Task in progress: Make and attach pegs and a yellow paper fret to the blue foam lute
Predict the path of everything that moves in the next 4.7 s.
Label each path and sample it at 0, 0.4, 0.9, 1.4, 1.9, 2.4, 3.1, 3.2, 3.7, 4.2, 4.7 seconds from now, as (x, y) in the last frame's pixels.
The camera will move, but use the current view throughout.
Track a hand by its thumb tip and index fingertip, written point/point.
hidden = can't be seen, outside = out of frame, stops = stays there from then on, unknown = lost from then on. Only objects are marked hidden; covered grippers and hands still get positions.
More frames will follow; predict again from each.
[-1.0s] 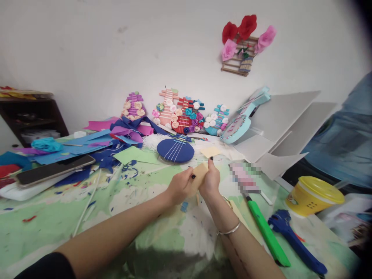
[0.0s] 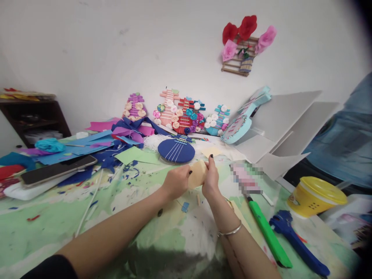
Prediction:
pale yellow crepe paper sheet: (198, 174) (198, 173) (187, 197) (194, 204) (191, 186) (186, 178) (186, 178) (185, 171) (177, 172) (171, 179) (172, 180)
left hand: (190, 171)/(189, 177) (193, 168)/(189, 175) (183, 169)/(182, 179) (190, 176)/(189, 181) (181, 170)/(188, 174) (182, 168)/(186, 175) (180, 169)/(184, 173) (179, 166)/(181, 170) (174, 171)/(174, 178) (167, 169)/(167, 172) (168, 167)/(168, 171)
right hand: (212, 155)/(206, 169) (220, 159)/(213, 167) (195, 185)/(206, 191) (205, 191)/(211, 193) (196, 176)/(192, 178) (194, 175)/(189, 176) (192, 171)/(189, 168) (191, 167)/(192, 162) (179, 172)/(180, 178) (181, 179)/(185, 186) (184, 178)/(186, 185)

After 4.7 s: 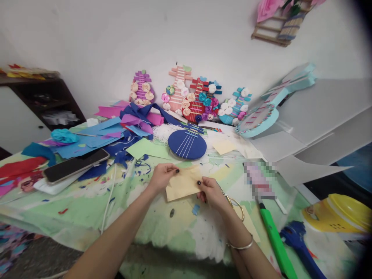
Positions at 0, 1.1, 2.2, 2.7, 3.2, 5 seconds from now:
pale yellow crepe paper sheet: (184, 184) (213, 160) (228, 157) (227, 158) (213, 157) (193, 184)
small light blue paper scrap: (196, 209) (196, 209) (196, 209) (196, 209) (153, 189) (155, 189)
left hand: (179, 170)/(179, 173) (173, 205)/(168, 204) unknown
right hand: (195, 183)/(198, 190) (212, 172)/(216, 173) (228, 170)/(229, 170) (226, 171)/(229, 170) (214, 170)/(217, 174) unknown

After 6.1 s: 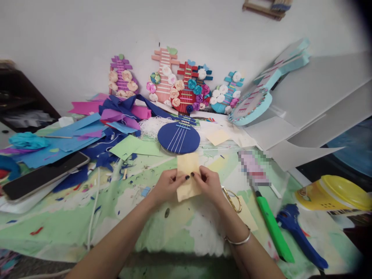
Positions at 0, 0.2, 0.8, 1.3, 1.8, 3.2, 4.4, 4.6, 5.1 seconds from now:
pale yellow crepe paper sheet: (188, 176) (188, 175) (186, 173) (188, 182) (190, 182) (208, 179) (194, 171) (193, 177) (198, 184)
left hand: (188, 177)/(184, 184) (187, 175)/(185, 182) (186, 172)/(187, 170) (186, 177)/(184, 184) (189, 177)/(190, 179) (200, 195)/(195, 205) (175, 166)/(173, 152) (188, 174)/(188, 177) (196, 182)/(194, 187)
right hand: (194, 175)/(203, 182) (193, 176)/(202, 184) (193, 175)/(191, 177) (191, 178)/(190, 184) (194, 174)/(191, 171) (222, 165)/(207, 172) (200, 174)/(198, 167) (198, 172)/(197, 169) (204, 165)/(203, 173)

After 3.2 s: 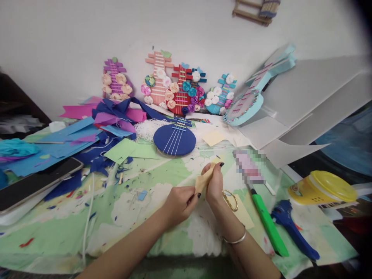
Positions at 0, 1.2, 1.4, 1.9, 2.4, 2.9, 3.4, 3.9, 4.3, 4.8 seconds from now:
pale yellow crepe paper sheet: (205, 179) (191, 172) (190, 178) (195, 185) (195, 181) (193, 187) (196, 188) (187, 177) (187, 182) (186, 178)
left hand: (197, 195)/(192, 206) (171, 168)/(169, 154) (185, 175)/(185, 178) (192, 183)/(191, 188) (191, 182)/(191, 186) (193, 183)/(193, 187) (197, 191)/(200, 193) (184, 174)/(183, 175) (184, 174)/(183, 174) (179, 172)/(176, 164)
right hand: (217, 165)/(203, 173) (196, 175)/(194, 168) (195, 173)/(193, 170) (200, 166)/(199, 174) (209, 163)/(197, 170) (205, 165)/(197, 174) (208, 166)/(198, 184) (194, 177)/(192, 167) (192, 174)/(193, 170) (197, 178)/(194, 172)

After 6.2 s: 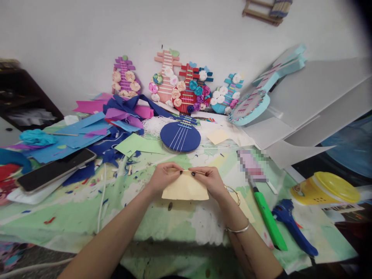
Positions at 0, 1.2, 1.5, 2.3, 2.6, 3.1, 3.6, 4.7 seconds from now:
left hand: (182, 171)/(182, 173) (184, 174)/(186, 173) (185, 175)/(187, 175) (185, 175)/(186, 177) (187, 175)/(190, 174) (184, 176)/(189, 174) (186, 179)/(192, 177) (187, 176)/(190, 176)

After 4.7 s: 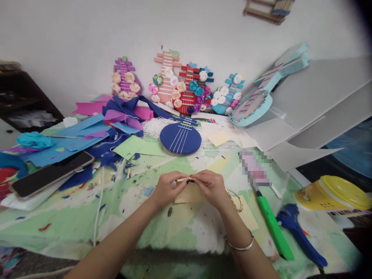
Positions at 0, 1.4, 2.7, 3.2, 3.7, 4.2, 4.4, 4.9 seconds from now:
pale yellow crepe paper sheet: (189, 192) (190, 194) (192, 193) (194, 191) (189, 190) (189, 189) (190, 190) (191, 184)
left hand: (187, 180)/(190, 180) (188, 183)/(193, 180) (187, 179)/(188, 182) (181, 179)/(183, 184) (174, 174)/(178, 177) (175, 173)/(178, 178) (178, 173)/(180, 175) (177, 171)/(179, 175)
right hand: (194, 178)/(189, 177) (195, 177)/(189, 180) (202, 176)/(195, 179) (203, 176)/(197, 178) (200, 179)/(199, 187) (204, 180)/(198, 185) (203, 177)/(199, 182) (203, 177)/(200, 173)

